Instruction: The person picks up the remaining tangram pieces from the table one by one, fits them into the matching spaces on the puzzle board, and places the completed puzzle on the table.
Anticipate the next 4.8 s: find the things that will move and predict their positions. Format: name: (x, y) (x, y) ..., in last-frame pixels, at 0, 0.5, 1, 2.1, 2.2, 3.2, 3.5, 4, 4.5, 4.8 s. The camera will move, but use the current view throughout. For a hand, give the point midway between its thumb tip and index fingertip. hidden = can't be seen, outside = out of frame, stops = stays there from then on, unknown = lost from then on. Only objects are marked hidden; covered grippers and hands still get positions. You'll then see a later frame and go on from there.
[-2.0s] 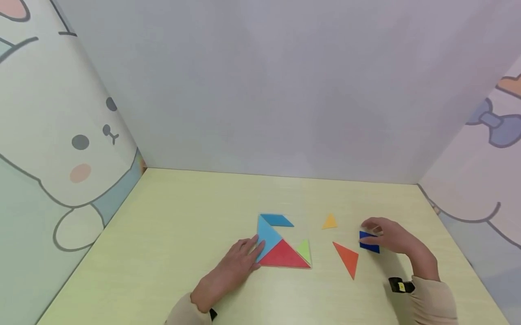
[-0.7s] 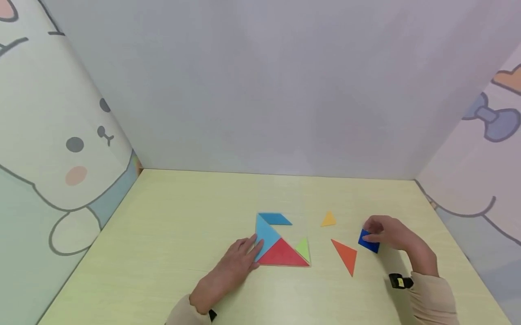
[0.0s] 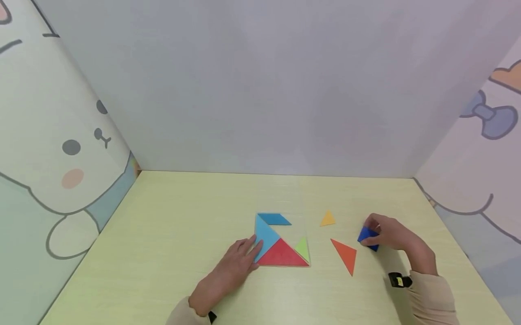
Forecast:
dark blue square tangram piece: (369, 239) (367, 239) (366, 238) (334, 228) (331, 228) (317, 228) (311, 229) (301, 229) (295, 231) (294, 233)
right hand: (369, 239) (368, 236) (367, 232) (337, 221) (334, 221) (319, 222) (313, 222) (303, 223) (296, 225) (294, 227)

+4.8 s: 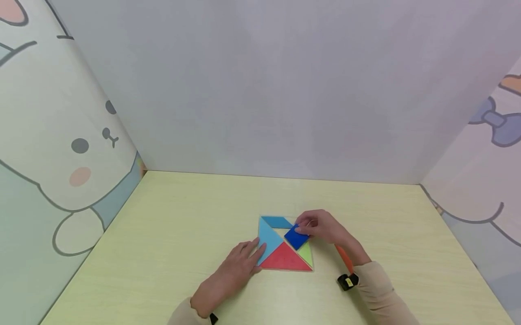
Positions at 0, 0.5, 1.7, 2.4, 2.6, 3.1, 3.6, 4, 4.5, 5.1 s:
right hand: (298, 230) (297, 233) (298, 237) (299, 238) (300, 238) (310, 230) (320, 226) (325, 223) (332, 222) (333, 226)

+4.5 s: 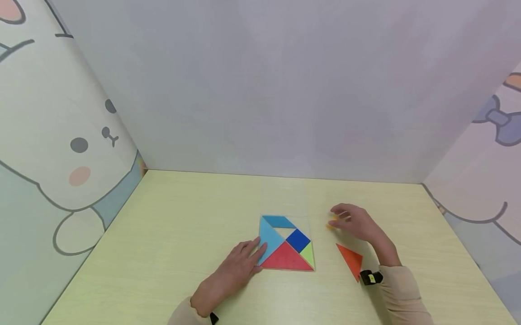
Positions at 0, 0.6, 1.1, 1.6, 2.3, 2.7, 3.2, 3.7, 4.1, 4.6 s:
small yellow triangle tangram piece: (334, 221) (333, 222) (331, 223) (329, 223) (329, 226) (328, 225) (327, 224) (326, 225) (322, 225) (316, 222)
right hand: (333, 221) (334, 225) (336, 226) (336, 227) (333, 230) (332, 231) (331, 230) (330, 226) (327, 225) (319, 223)

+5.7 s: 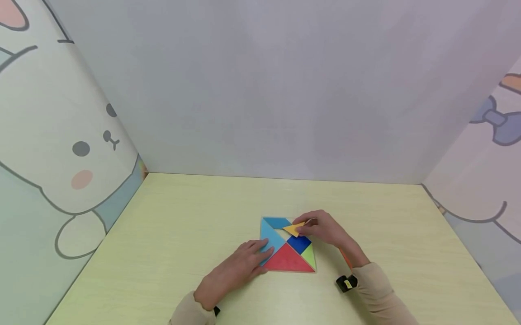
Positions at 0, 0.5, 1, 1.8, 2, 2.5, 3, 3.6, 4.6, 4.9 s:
small yellow triangle tangram piece: (294, 229) (288, 231) stops
right hand: (296, 230) (290, 231) (288, 233) (286, 236) (286, 236) (290, 234) (300, 233) (313, 237) (332, 241) (335, 245)

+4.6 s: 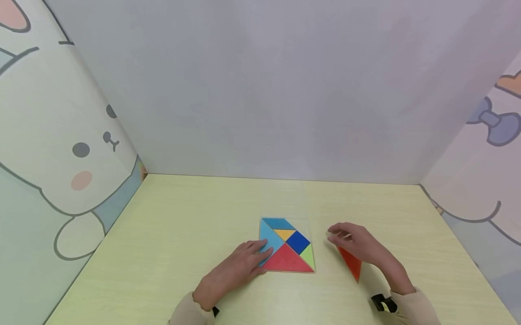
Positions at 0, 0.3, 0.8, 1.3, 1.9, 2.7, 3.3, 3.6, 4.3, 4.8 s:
orange triangle tangram piece: (353, 263) (353, 263) (353, 263) (351, 261) (352, 262) (350, 259) (351, 258) (349, 255) (343, 249) (335, 242)
right hand: (331, 241) (334, 245) (341, 251) (348, 258) (352, 262) (351, 262) (352, 257) (351, 252) (346, 245) (339, 238)

